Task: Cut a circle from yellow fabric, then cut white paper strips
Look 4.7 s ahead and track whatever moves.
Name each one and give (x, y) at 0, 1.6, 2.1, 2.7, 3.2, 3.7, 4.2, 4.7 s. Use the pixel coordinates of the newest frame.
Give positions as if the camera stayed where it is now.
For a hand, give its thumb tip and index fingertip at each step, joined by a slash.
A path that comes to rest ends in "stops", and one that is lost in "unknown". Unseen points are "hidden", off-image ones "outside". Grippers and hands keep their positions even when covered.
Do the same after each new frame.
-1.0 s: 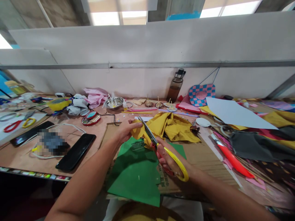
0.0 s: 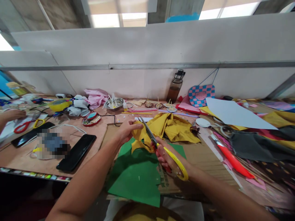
scissors with red and yellow handles: (160, 149) hidden hidden (160, 147) (162, 145) (167, 136) (167, 136) (169, 135)
large yellow fabric: (169, 129) (169, 129) (169, 129) (169, 129) (169, 129) (175, 128) stops
small yellow fabric circle: (138, 130) (140, 128) (141, 128) (140, 128) (140, 128) (150, 139) (151, 140) (149, 135)
left hand: (145, 128)/(143, 126) (145, 121)/(140, 121) (144, 121)/(139, 122) (144, 121)/(140, 122) (145, 122)/(140, 123) (159, 140)/(154, 133) (159, 143)/(156, 130) (155, 134)/(154, 130)

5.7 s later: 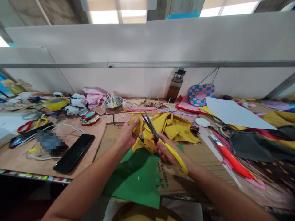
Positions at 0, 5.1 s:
scissors with red and yellow handles: (160, 142) (165, 138)
small yellow fabric circle: (136, 125) (131, 122)
left hand: (142, 118)/(138, 119) (133, 117)/(132, 116)
right hand: (154, 142)/(151, 143) (155, 139)/(156, 137)

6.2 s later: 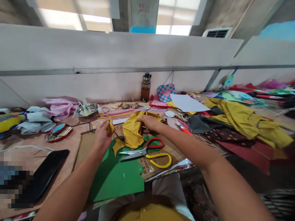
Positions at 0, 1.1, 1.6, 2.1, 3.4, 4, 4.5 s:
large yellow fabric: (136, 128) hidden hidden (241, 113) (204, 110) stops
small yellow fabric circle: (110, 127) (113, 127) (113, 127) (114, 126) (126, 133) (129, 131) (130, 131)
left hand: (111, 121)/(109, 121) (112, 122)/(111, 122) (114, 123)/(112, 123) (118, 124)/(115, 122) (126, 126)/(131, 130) (132, 130)/(133, 129) (127, 126)/(133, 130)

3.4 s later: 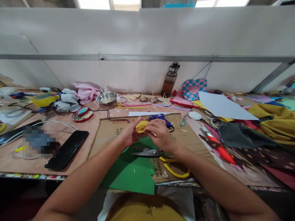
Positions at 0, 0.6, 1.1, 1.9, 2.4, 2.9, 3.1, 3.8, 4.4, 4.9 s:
small yellow fabric circle: (142, 126) (146, 126) stops
left hand: (143, 119)/(147, 124) (149, 125)/(150, 124) (145, 120)/(151, 125) (152, 128)/(153, 126) (151, 127)/(153, 127) (151, 127)/(151, 126) (151, 126)/(151, 126) (152, 127)/(151, 127) (153, 128)/(151, 129) (151, 127)/(149, 129)
right hand: (146, 130)/(144, 132) (149, 125)/(151, 126) (149, 124)/(153, 126) (149, 123)/(153, 126) (150, 124)/(154, 124) (148, 126)/(151, 120) (148, 125)/(152, 125) (152, 124)/(153, 128) (146, 126)/(151, 126) (151, 123)/(154, 127)

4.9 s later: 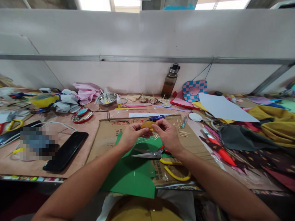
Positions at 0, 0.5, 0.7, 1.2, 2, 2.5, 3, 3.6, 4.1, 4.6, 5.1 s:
left hand: (152, 129)/(149, 130) (143, 121)/(139, 121) (145, 123)/(140, 123) (147, 125)/(141, 124) (147, 125)/(141, 123) (149, 127)/(144, 128) (151, 128)/(149, 129) (154, 133)/(151, 130) (154, 132)/(151, 131) (153, 130)/(148, 131) (154, 131)/(150, 133)
right hand: (151, 125)/(154, 129) (147, 129)/(149, 126) (150, 129)/(147, 120) (147, 129)/(148, 129) (149, 127)/(149, 123) (148, 130)/(149, 132) (150, 127)/(152, 129) (151, 127)/(154, 130) (149, 128)/(150, 127) stops

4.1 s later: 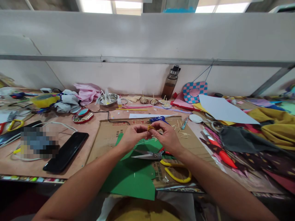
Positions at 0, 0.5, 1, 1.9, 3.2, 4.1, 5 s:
small yellow fabric circle: (150, 128) (149, 127) (151, 129) (151, 130) (149, 127) (149, 127) (144, 126)
left hand: (154, 133)/(151, 133) (154, 132)/(149, 132) (154, 133)/(150, 134) (150, 129)/(148, 130) (150, 128)/(148, 128) (151, 128)/(149, 129) (147, 124)/(144, 124)
right hand: (150, 130)/(150, 128) (148, 129)/(150, 128) (150, 128)/(152, 129) (152, 131)/(151, 130) (154, 131)/(150, 132) (147, 130)/(150, 130) (154, 139)/(154, 138)

